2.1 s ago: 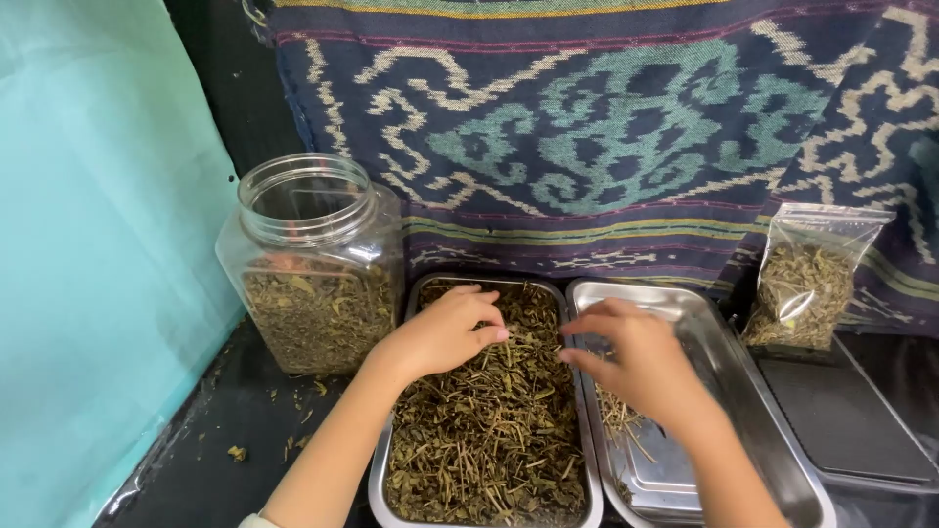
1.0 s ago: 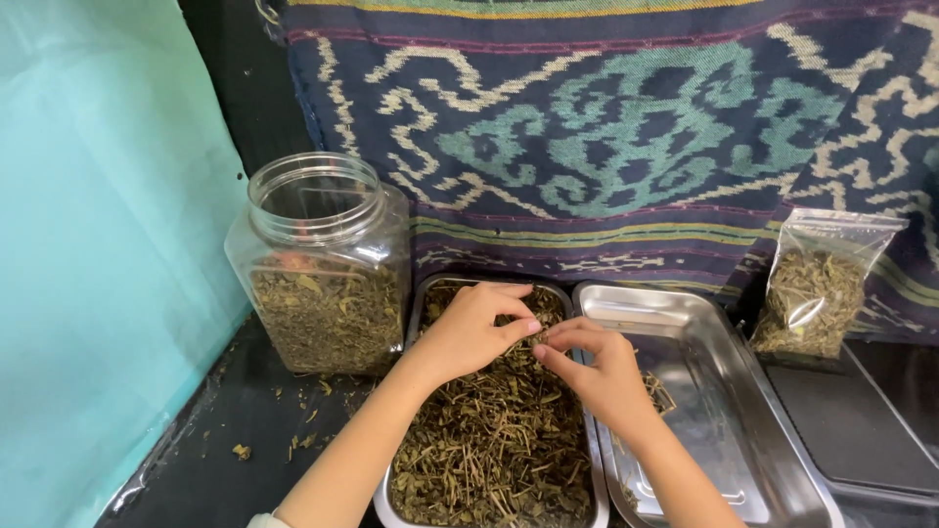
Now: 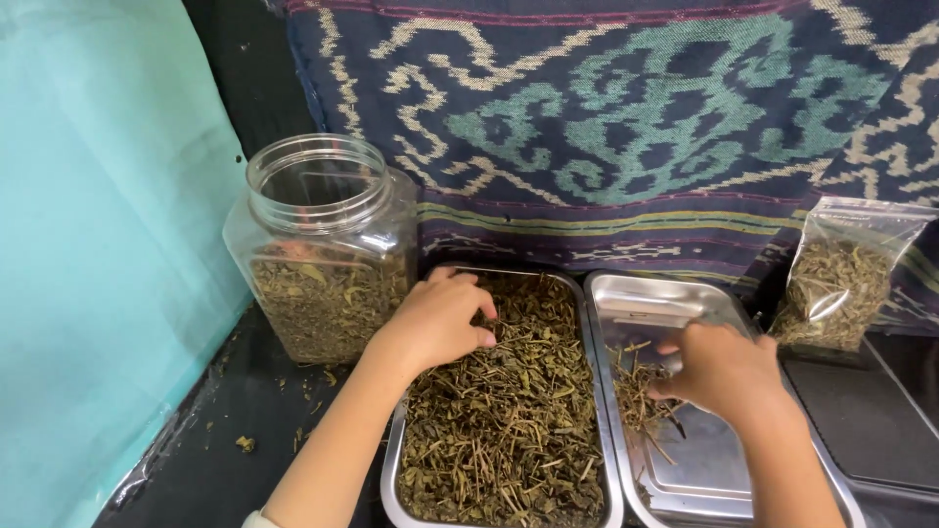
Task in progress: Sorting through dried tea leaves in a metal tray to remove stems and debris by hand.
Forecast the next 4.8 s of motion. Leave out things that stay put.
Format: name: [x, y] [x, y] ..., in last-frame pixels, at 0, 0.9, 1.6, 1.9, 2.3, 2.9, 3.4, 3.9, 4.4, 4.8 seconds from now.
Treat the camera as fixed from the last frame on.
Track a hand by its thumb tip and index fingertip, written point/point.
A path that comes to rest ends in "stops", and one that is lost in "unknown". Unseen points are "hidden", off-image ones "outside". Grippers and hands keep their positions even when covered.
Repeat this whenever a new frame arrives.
crumpled olive-green tea leaf: hidden [542, 342] [548, 344] [546, 343] [545, 336] [341, 166] hidden hidden hidden hidden
left hand: [493, 343]/[496, 321] [525, 370]/[524, 368] [540, 350]/[543, 340] [541, 354]/[543, 349] [533, 344]/[532, 342] [344, 172]/[329, 165] [387, 199]/[344, 155] [510, 354]/[516, 304] [483, 386]/[502, 352] [498, 366]/[482, 376]
right hand: [646, 395]/[656, 355] [576, 372]/[571, 366] [563, 354]/[555, 349] [559, 353]/[548, 348] [561, 342]/[563, 334] [566, 338]/[563, 334] [564, 342]/[561, 335] [548, 371]/[542, 351] [552, 372]/[546, 362] [543, 380]/[538, 370]

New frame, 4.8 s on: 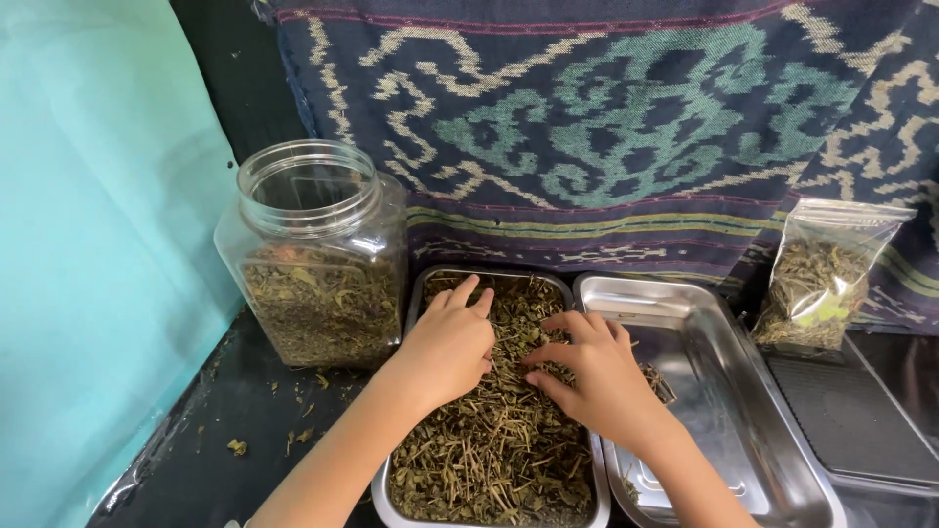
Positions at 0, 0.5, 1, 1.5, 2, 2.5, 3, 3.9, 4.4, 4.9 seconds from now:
left hand: [485, 365]/[470, 375] [477, 371]/[482, 333] [479, 376]/[480, 335] [481, 393]/[489, 358] [476, 406]/[478, 386] [492, 432]/[472, 417] [493, 357]/[486, 353] [479, 367]/[475, 333] [476, 437]/[481, 314] [483, 359]/[487, 337]
right hand: [529, 379]/[525, 369] [508, 410]/[507, 402] [564, 368]/[560, 359] [668, 372]/[668, 379] [645, 350]/[643, 335] [508, 438]/[512, 399] [519, 375]/[520, 346] [506, 403]/[509, 395] [535, 397]/[540, 363] [526, 376]/[533, 355]

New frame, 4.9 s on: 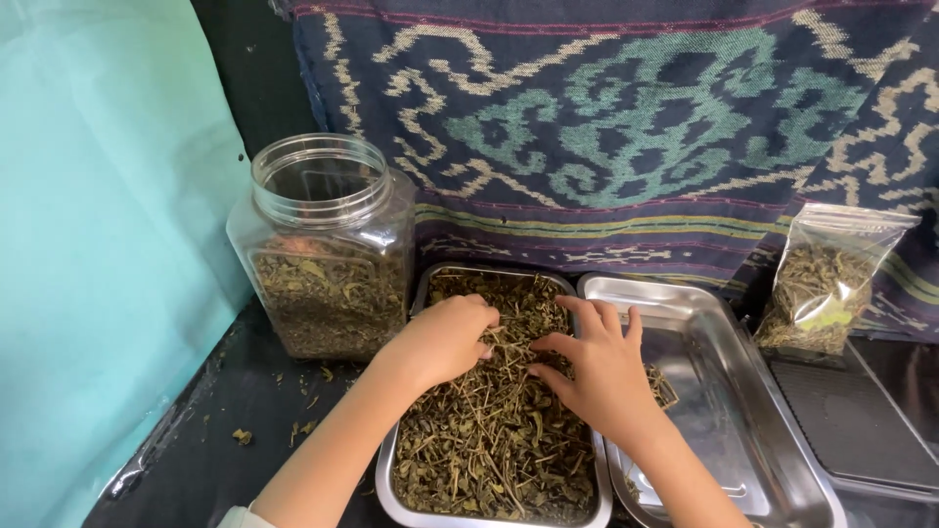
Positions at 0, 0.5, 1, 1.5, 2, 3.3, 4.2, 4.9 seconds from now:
thin tan tea stem: hidden hidden hidden hidden hidden [513, 368] [624, 349] hidden
left hand: [490, 354]/[493, 333] [447, 343]/[469, 337] [455, 339]/[465, 331] [466, 338]/[471, 328] [475, 346]/[478, 340] [498, 360]/[490, 363] [470, 358]/[481, 331] [511, 376]/[519, 362]
right hand: [532, 372]/[538, 351] [569, 351]/[573, 339] [564, 356]/[567, 355] [565, 360]/[562, 360] [614, 345]/[611, 344] [520, 376]/[523, 373] [641, 355]/[633, 354] [545, 382]/[541, 368]

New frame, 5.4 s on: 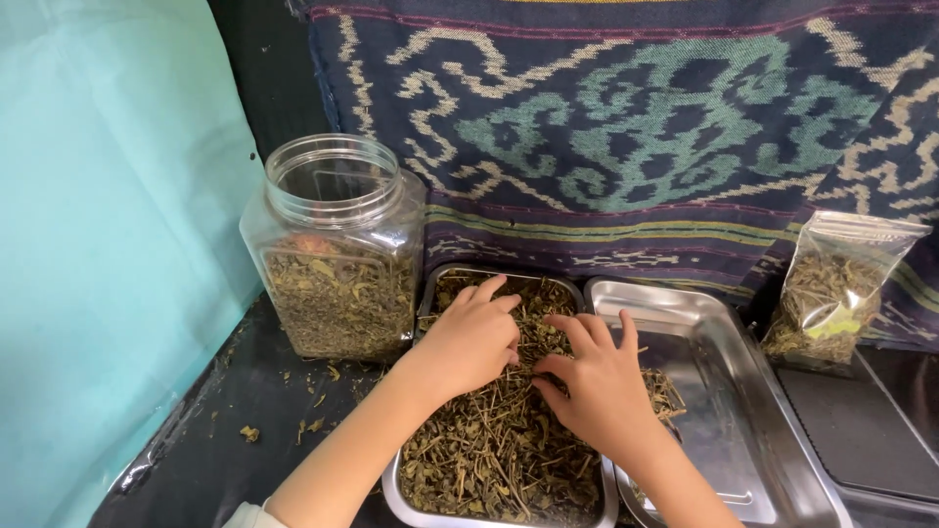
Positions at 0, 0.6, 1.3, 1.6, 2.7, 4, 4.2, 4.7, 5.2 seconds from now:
short dried tea stem: hidden hidden [525, 360] [538, 365] [634, 401] hidden hidden hidden hidden
small dried tea leaf fragment: hidden hidden hidden hidden hidden [571, 354] [568, 350] [373, 179] hidden
left hand: [513, 362]/[504, 363] [497, 348]/[495, 356] [514, 358]/[506, 363] [533, 364]/[526, 362] [494, 370]/[493, 332] [569, 362]/[561, 343] [563, 347]/[557, 343] [370, 179]/[363, 178] [480, 236]/[468, 221]
right hand: [534, 381]/[541, 376] [580, 353]/[578, 354] [545, 373]/[545, 354] [547, 370]/[546, 370] [635, 401]/[639, 404] [574, 368]/[579, 362] [569, 364]/[574, 354] [583, 356]/[589, 345] [571, 368]/[576, 364]

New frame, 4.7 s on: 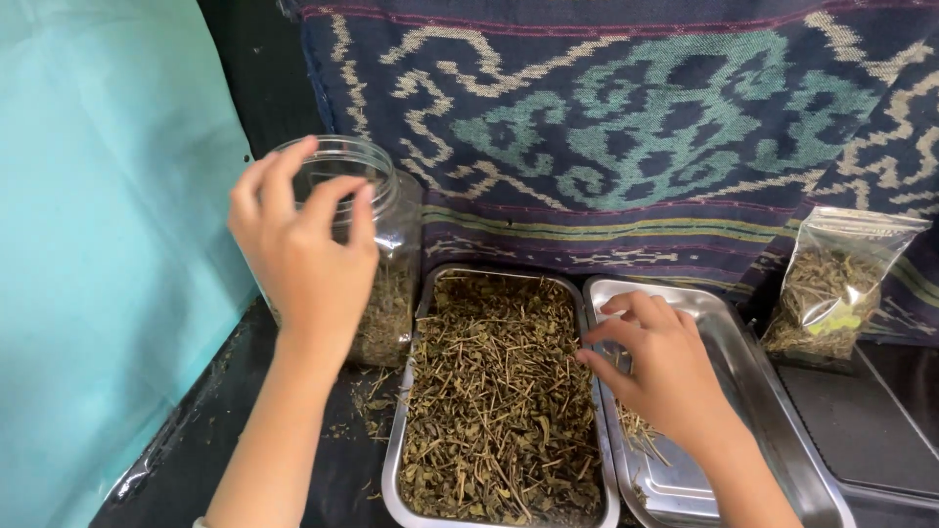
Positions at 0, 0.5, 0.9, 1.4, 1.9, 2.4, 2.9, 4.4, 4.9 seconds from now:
thin dried tea stem: hidden hidden hidden hidden [550, 331] [558, 354] [648, 384] hidden hidden
left hand: [365, 182]/[358, 181] [477, 239]/[465, 224] [549, 472]/[531, 402] [540, 423]/[516, 424] [546, 320]/[549, 320] [540, 315]/[540, 309] [522, 296]/[524, 284] [413, 198]/[394, 186] [533, 313]/[528, 300]
right hand: [583, 357]/[590, 346] [571, 369]/[576, 365] [579, 370]/[580, 359] [577, 371]/[579, 361] [546, 366]/[538, 345] [555, 362]/[553, 360] [648, 392]/[666, 414] [583, 363]/[590, 351] [573, 373]/[570, 367]

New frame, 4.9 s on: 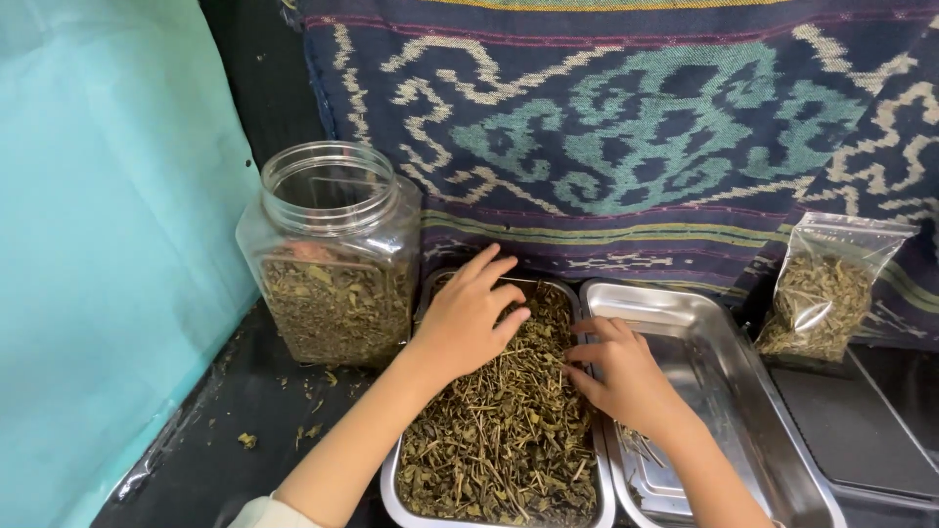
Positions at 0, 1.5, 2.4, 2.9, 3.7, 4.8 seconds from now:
small yellow-green tea leaf: hidden hidden [540, 319] [536, 300] [363, 171] hidden
slender pale tea stem: hidden hidden [541, 337] [576, 332] [616, 356] hidden
left hand: [528, 313]/[524, 301] [554, 337]/[524, 349] [540, 326]/[536, 338] [535, 307]/[539, 319] [364, 177]/[353, 175] [517, 285]/[512, 264]
right hand: [568, 373]/[565, 368] [567, 370]/[569, 365] [554, 361]/[550, 341] [592, 340]/[584, 330] [613, 357]/[629, 351] [545, 377]/[539, 349]

